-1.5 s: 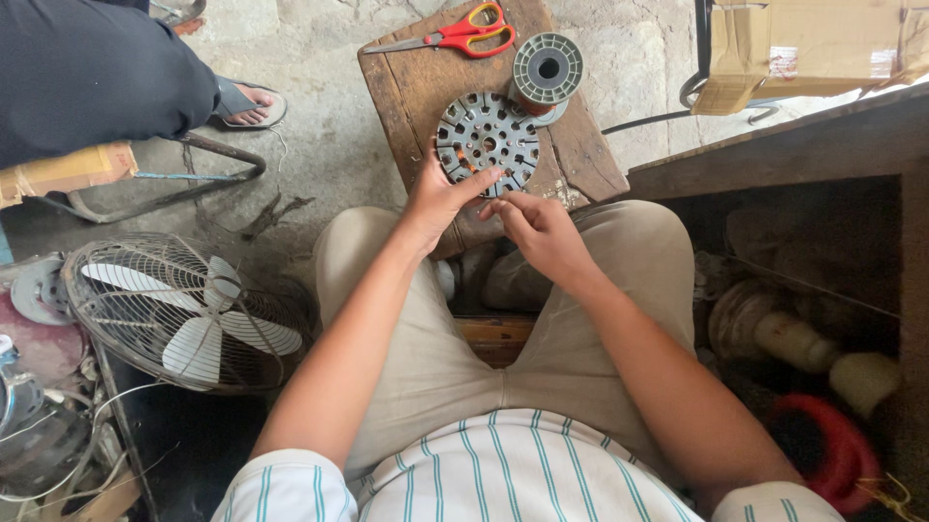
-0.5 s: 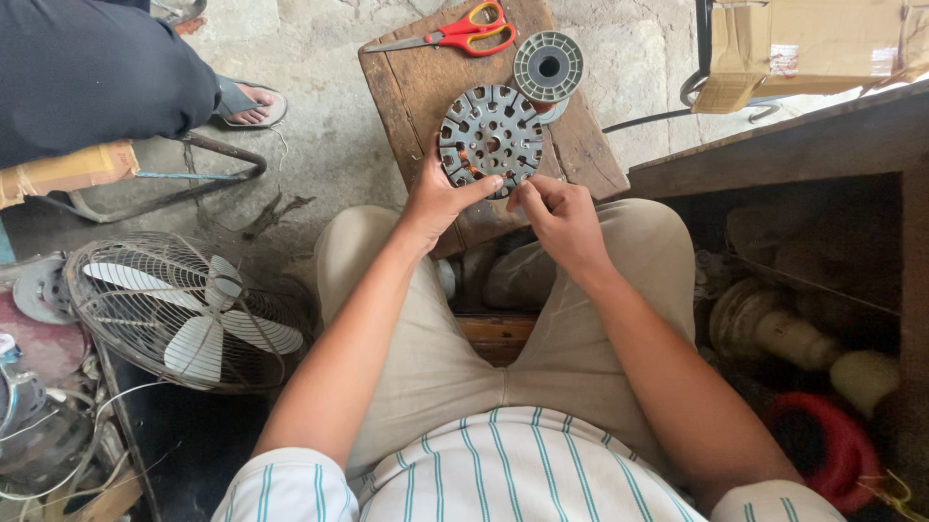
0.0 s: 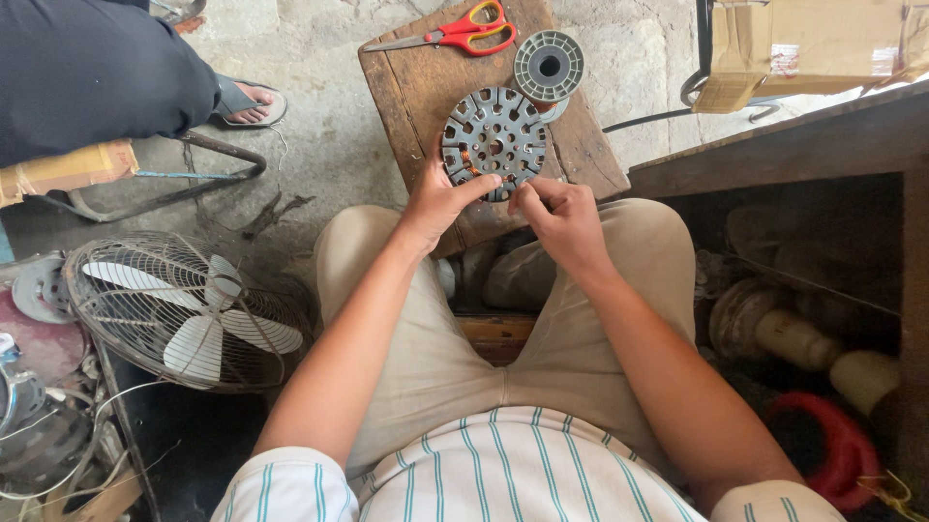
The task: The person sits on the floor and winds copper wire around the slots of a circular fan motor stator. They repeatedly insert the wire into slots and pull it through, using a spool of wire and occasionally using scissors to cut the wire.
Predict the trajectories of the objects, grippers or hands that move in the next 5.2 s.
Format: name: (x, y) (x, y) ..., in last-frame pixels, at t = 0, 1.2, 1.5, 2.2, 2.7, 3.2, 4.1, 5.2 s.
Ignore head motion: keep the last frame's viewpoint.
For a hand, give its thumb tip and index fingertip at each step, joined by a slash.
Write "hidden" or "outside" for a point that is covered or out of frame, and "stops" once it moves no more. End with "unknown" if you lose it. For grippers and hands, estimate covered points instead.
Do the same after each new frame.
round slotted metal fan stator: (493, 142) (475, 135) (470, 130) (504, 152) (498, 145) (492, 141) (485, 139) (482, 138)
left hand: (497, 180)/(472, 123) (487, 174)/(476, 141) (481, 169)/(470, 137) (502, 190)/(500, 157) (499, 177)/(496, 160) (497, 172)/(475, 130) (496, 178)/(484, 141) (484, 172)/(484, 151)
right hand: (523, 189)/(516, 210) (516, 187)/(515, 199) (513, 192)/(506, 204) (513, 201)/(516, 216) (490, 223)/(479, 219) (502, 216)/(486, 219) (523, 183)/(514, 207) (512, 191)/(504, 199)

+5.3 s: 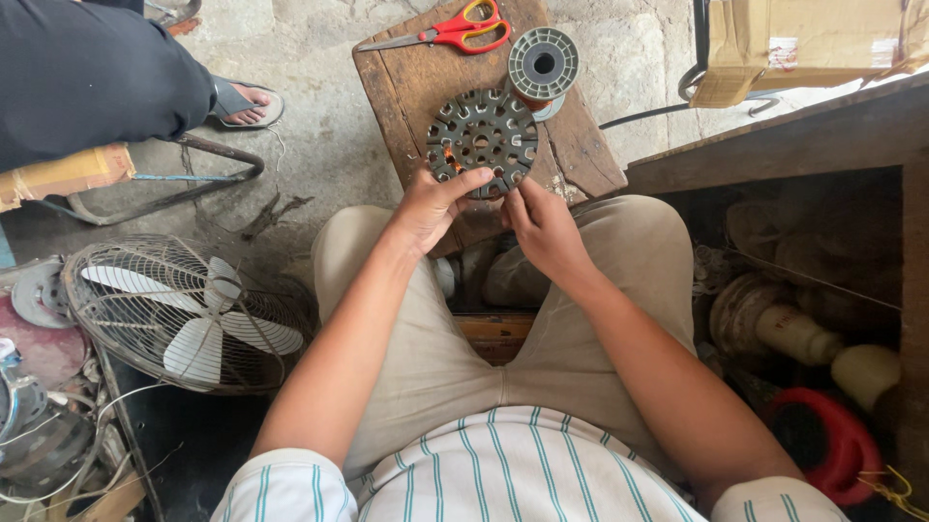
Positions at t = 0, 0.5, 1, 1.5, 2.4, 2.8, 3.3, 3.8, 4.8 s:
left hand: (484, 174)/(485, 156) (489, 167)/(491, 157) (483, 156)/(470, 130) (478, 154)/(461, 128) (488, 168)/(472, 138) (485, 173)/(471, 139) (481, 171)/(470, 141) (482, 171)/(476, 149) (500, 175)/(492, 156)
right hand: (508, 191)/(508, 203) (494, 206)/(499, 236) (497, 212)/(497, 210) (499, 206)/(482, 203) (527, 170)/(506, 177) (523, 182)/(515, 197) (507, 196)/(498, 215) (504, 195)/(493, 211) (490, 214)/(486, 215)

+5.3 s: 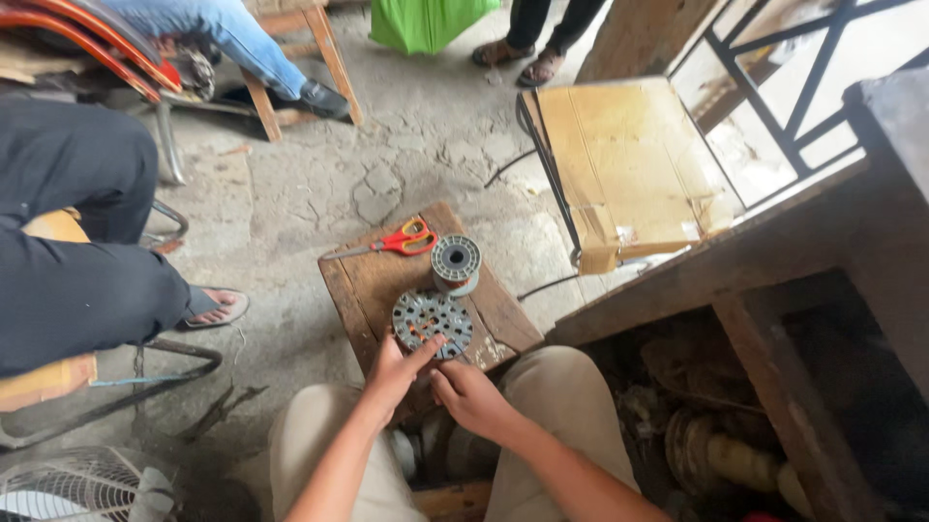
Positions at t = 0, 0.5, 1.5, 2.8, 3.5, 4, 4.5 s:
round slotted metal fan stator: (431, 325) (431, 320) (416, 303) stops
left hand: (438, 340)/(427, 321) (423, 336)/(419, 322) (420, 325)/(417, 305) (430, 332)/(400, 295) (434, 337)/(404, 293) (435, 337)/(404, 294) (428, 334)/(420, 310)
right hand: (433, 376)/(440, 391) (445, 374)/(439, 372) (452, 353)/(442, 348) (467, 338)/(453, 342) (470, 331)/(460, 328) (461, 334)/(468, 337) (456, 342)/(458, 351)

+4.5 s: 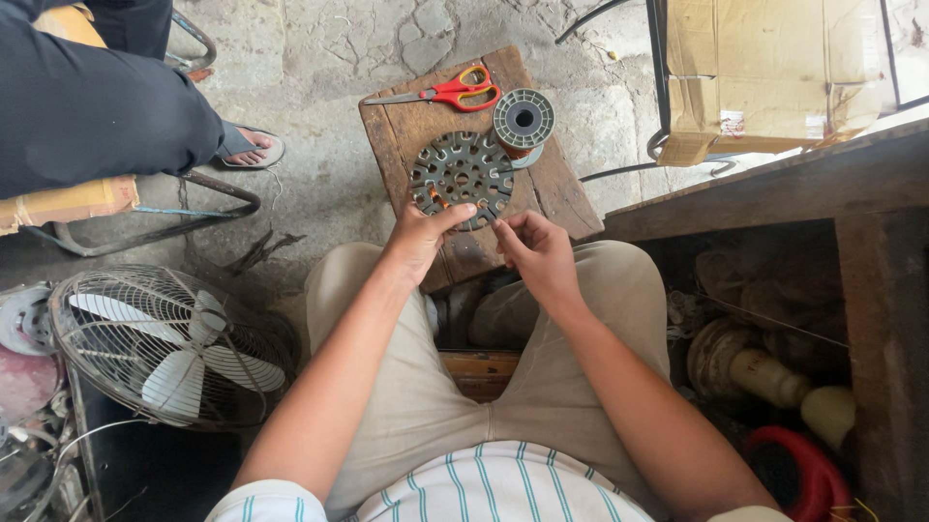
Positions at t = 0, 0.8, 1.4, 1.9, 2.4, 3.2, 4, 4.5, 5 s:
round slotted metal fan stator: (462, 180) (475, 181) (470, 179) (472, 184) (455, 177) (481, 195) (472, 183) stops
left hand: (470, 212)/(462, 184) (479, 209)/(472, 183) (476, 209)/(446, 164) (483, 220)/(453, 167) (464, 208)/(456, 184) (481, 225)/(477, 194) (463, 195)/(465, 191) (473, 201)/(459, 185) (480, 216)/(453, 169)
right hand: (499, 226)/(500, 236) (479, 248)/(473, 240) (495, 232)/(483, 230) (509, 217)/(501, 219) (494, 229)/(498, 229) (494, 235)/(491, 234) (479, 245)/(473, 245) (501, 227)/(489, 224) (502, 221)/(498, 218)

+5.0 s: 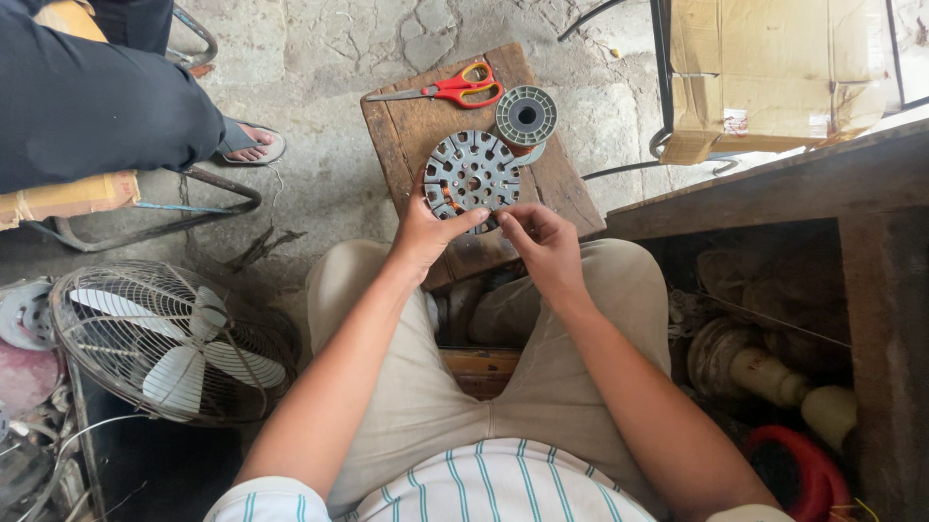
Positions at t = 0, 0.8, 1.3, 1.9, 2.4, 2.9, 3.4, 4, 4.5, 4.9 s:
round slotted metal fan stator: (472, 180) (470, 180) (486, 185) (466, 172) (488, 187) (467, 181) (458, 177) (491, 195) (467, 172) (462, 171)
left hand: (483, 213)/(456, 166) (474, 211)/(470, 191) (485, 211)/(484, 188) (470, 199)/(455, 166) (487, 214)/(470, 176) (478, 212)/(456, 173) (469, 204)/(459, 177) (491, 221)/(485, 188) (474, 201)/(458, 172) (471, 198)/(456, 171)
right hand: (505, 218)/(501, 216) (499, 228)/(498, 228) (493, 241)/(488, 241) (486, 239)/(479, 234) (513, 216)/(497, 217) (508, 216)/(500, 215) (497, 227)/(501, 224) (505, 232)/(515, 207) (489, 233)/(508, 222) (490, 233)/(507, 219)

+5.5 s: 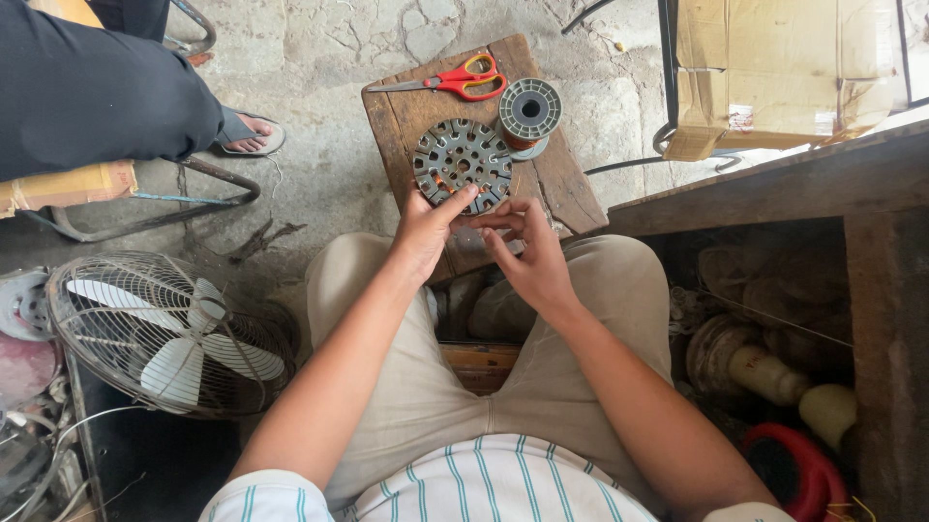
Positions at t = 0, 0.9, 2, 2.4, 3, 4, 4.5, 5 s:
round slotted metal fan stator: (462, 165) (465, 171) (493, 184) (478, 178) (456, 160) (430, 153) (355, 278) (336, 322)
left hand: (470, 191)/(468, 171) (469, 191)/(468, 176) (492, 214)/(474, 170) (490, 212)/(468, 171) (471, 194)/(454, 156) (441, 189)/(429, 152) (374, 316)/(349, 262) (354, 358)/(332, 308)
right hand: (487, 234)/(501, 215) (492, 232)/(504, 218) (518, 211)/(530, 199) (509, 217)/(525, 199) (515, 217)/(519, 203) (477, 107)/(472, 117) (583, 85)/(591, 80) (479, 212)/(481, 236)

